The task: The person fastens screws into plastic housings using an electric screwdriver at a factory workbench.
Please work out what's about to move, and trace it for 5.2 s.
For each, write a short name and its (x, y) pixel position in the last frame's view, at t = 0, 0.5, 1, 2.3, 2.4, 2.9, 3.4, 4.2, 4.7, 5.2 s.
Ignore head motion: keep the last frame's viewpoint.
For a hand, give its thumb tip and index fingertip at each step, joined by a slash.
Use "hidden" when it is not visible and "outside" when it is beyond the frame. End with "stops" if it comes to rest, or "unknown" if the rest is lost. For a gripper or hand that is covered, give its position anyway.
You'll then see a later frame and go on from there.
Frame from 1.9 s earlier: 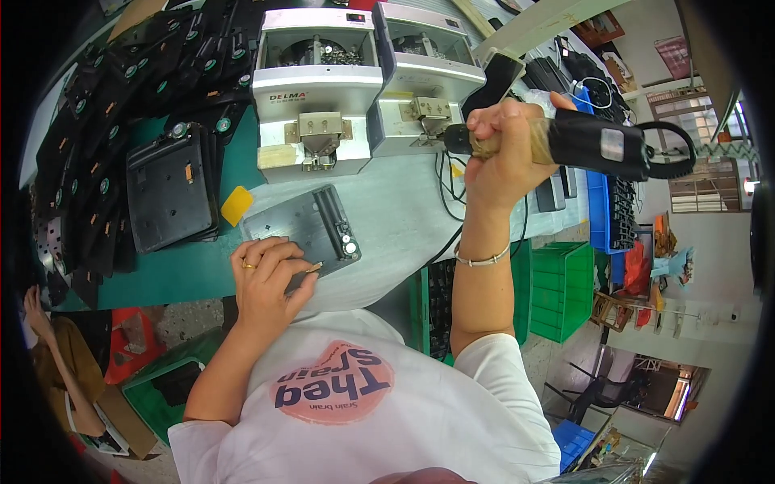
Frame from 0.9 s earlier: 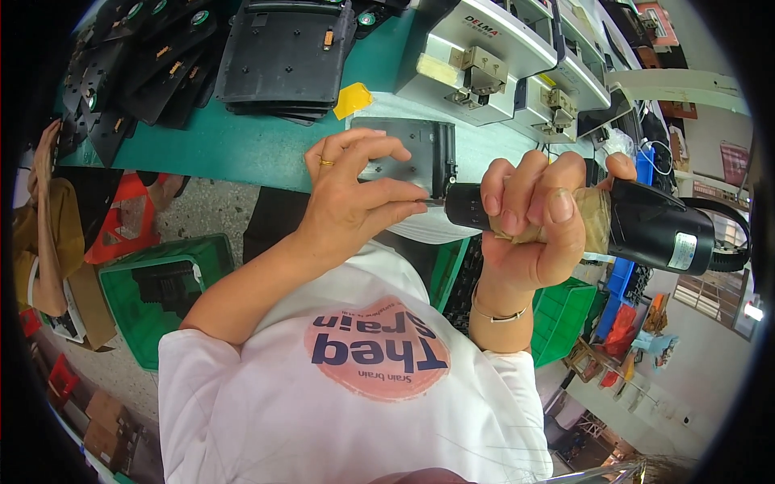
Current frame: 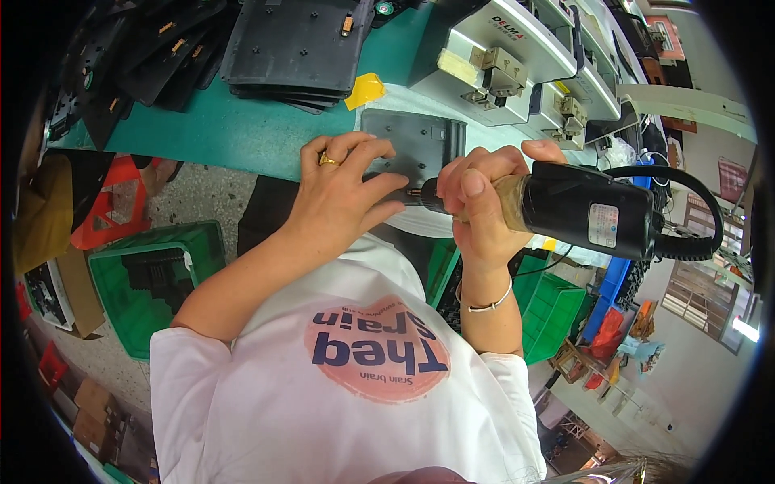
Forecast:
black electric screwdriver with taped grip: (539, 203) (523, 204) (521, 216) (610, 278) (610, 280) (599, 255) (592, 238) (573, 216) (565, 214) (562, 208)
black plastic housing: (409, 155) (409, 155) (409, 155) (439, 177) (440, 173) (419, 150) outside outside (303, 15) (303, 15)
right hand: (460, 176)/(525, 139) (431, 182)/(499, 139) (438, 175)/(509, 165) (632, 276)/(652, 261) (633, 279)/(653, 264) (605, 237)/(626, 224) (589, 213)/(613, 199) (562, 185)/(589, 175) (548, 185)/(578, 176) (546, 178)/(574, 169)

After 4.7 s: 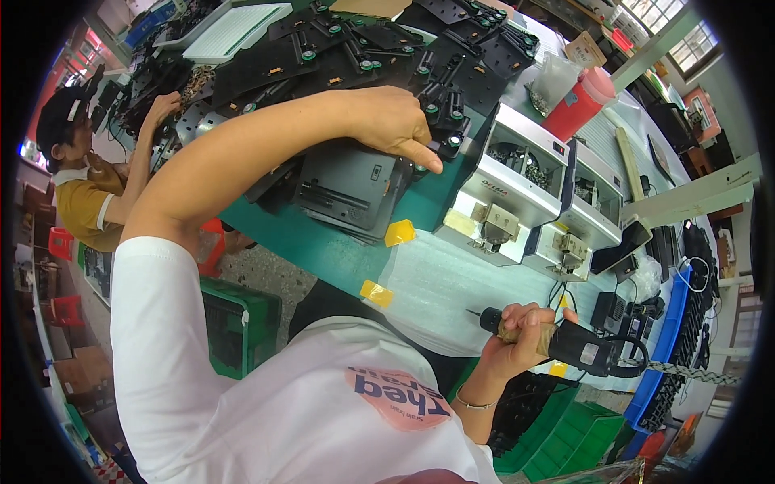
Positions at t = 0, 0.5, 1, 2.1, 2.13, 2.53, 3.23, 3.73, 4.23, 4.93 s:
black electric screwdriver with taped grip: (551, 339) (548, 334) (561, 348) (585, 256) (583, 252) (586, 274) (553, 326) (537, 323) stops
black plastic housing: (264, 69) (264, 69) (293, 54) (428, 314) (429, 311) (428, 288) stops
left hand: (433, 175)/(399, 147) (395, 115)/(393, 84) (268, 93)/(273, 33) (391, 350)/(425, 282) (396, 347)/(428, 282) (406, 324)/(427, 281) (436, 337)/(458, 321) (444, 332)/(459, 319) (450, 324)/(448, 325) (442, 325)/(453, 316)
right hand: (533, 314)/(571, 304) (532, 308)/(567, 298) (556, 325)/(587, 312) (533, 221)/(587, 194) (525, 218)/(577, 188) (548, 250)/(592, 214) (528, 303)/(573, 277) (500, 300)/(550, 271) (502, 292)/(552, 266) (497, 294)/(549, 268)

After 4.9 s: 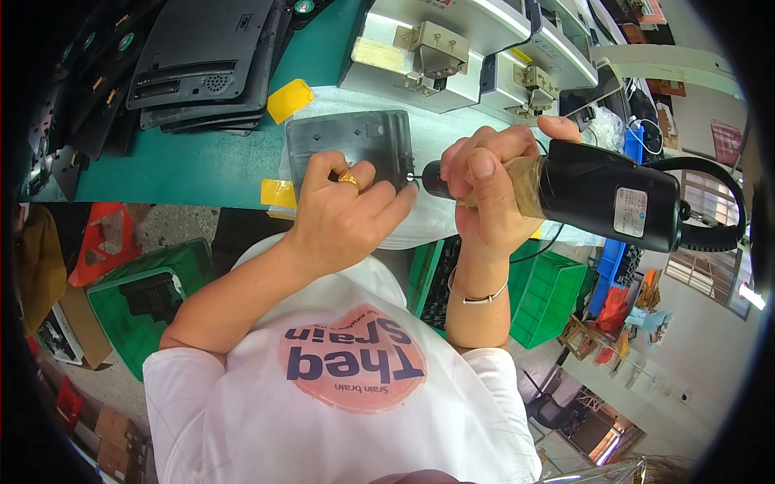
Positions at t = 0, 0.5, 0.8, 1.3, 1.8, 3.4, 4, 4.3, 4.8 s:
black electric screwdriver with taped grip: (551, 189) (543, 180) (536, 196) (539, 176) (569, 174) (572, 231) (570, 239) (569, 243) (582, 259)
left hand: (386, 210)/(398, 194) (388, 213)/(401, 196) (389, 214)/(400, 198) (389, 211)/(402, 195) (389, 210)/(403, 196) (385, 203)/(395, 192) (386, 203)/(401, 192) (399, 218)/(406, 205) (405, 229)/(398, 215)
right hand: (471, 151)/(543, 108) (445, 150)/(525, 102) (440, 157)/(519, 135) (441, 151)/(524, 101) (506, 151)/(578, 112) (535, 206)/(592, 165) unknown

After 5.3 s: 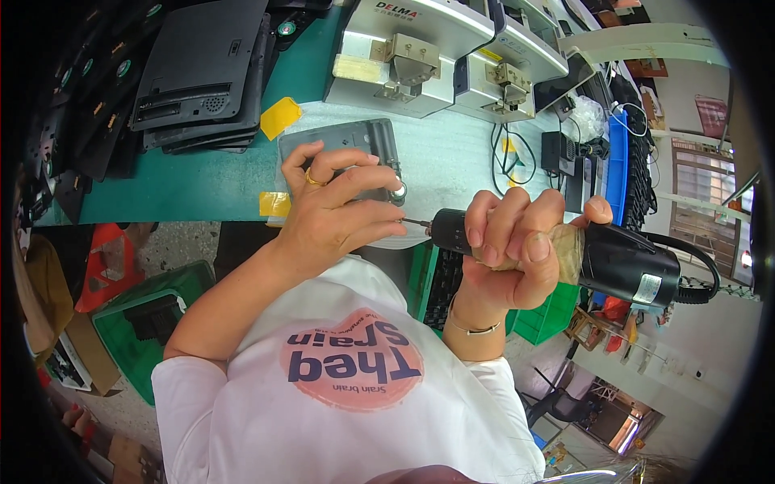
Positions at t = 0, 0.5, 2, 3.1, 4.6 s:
black electric screwdriver with taped grip: (569, 254) (572, 262) (569, 252) (525, 218) (615, 143)
left hand: (396, 234)/(390, 222) (391, 235)/(393, 220) (389, 229)/(393, 204) (378, 220)/(392, 197) (368, 220)/(383, 197)
right hand: (542, 247)/(604, 197) (547, 259)/(610, 208) (538, 247)/(604, 196) (442, 192)/(517, 157) (587, 94)/(622, 98)

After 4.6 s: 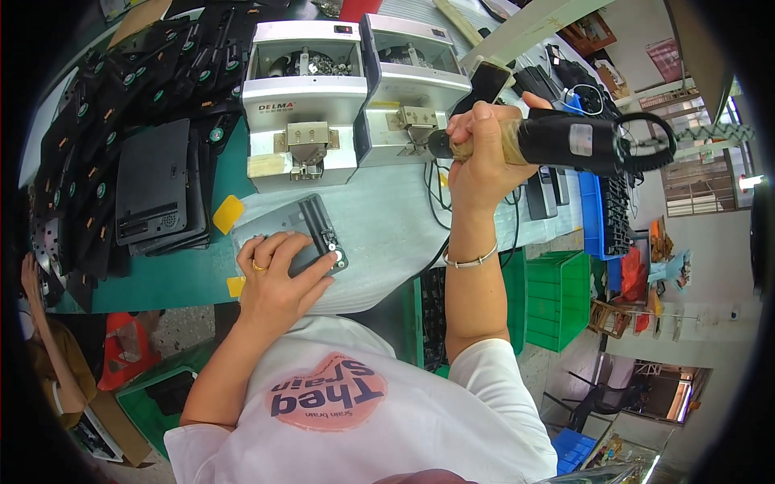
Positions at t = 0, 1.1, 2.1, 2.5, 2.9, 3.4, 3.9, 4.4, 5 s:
black electric screwdriver with taped grip: (529, 142) (516, 149) (375, 250) (363, 247) (358, 229) (398, 228) (534, 153) (517, 121) (408, 241)
left hand: (325, 284)/(329, 262) (302, 293)/(295, 267) (300, 296)/(302, 281) (300, 296)/(302, 282) (301, 292)/(301, 278) (300, 294)/(294, 279) (297, 297)/(290, 283) (296, 298)/(290, 283) (302, 292)/(291, 260)
right hand: (480, 105)/(525, 90) (465, 132)/(497, 88) (312, 258)/(347, 198) (294, 262)/(305, 201) (290, 247)/(316, 186) (333, 242)/(371, 190) (499, 111)/(549, 106) (470, 92)/(518, 75) (356, 241)/(403, 169)

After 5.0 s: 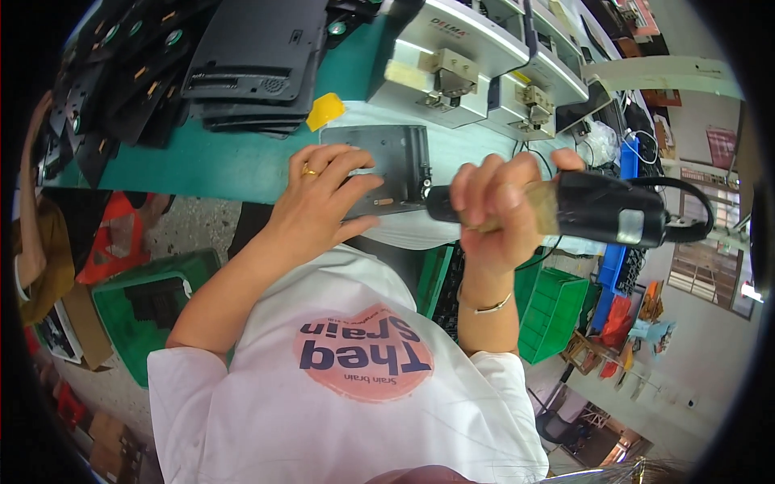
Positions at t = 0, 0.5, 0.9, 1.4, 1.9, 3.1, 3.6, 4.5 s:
black electric screwdriver with taped grip: (555, 206) (490, 210) (471, 210) (469, 227) (546, 224) (546, 192) (552, 199) (578, 221)
black plastic housing: (373, 169) (373, 169) (373, 169) (373, 169) (373, 169) (373, 169) (373, 169) (264, 39)
left hand: (366, 223)/(373, 186) (369, 226)/(374, 191) (370, 225)/(374, 192) (374, 226)/(378, 193) (366, 232)/(371, 195) (399, 235)/(422, 208) (398, 228)/(422, 199) (299, 123)/(250, 0)
right hand: (513, 188)/(564, 146) (421, 191)/(482, 150) (386, 189)/(452, 136) (394, 195)/(462, 174) (509, 196)/(558, 172) (489, 167)/(539, 143) (498, 167)/(549, 143) (573, 196)/(592, 184)

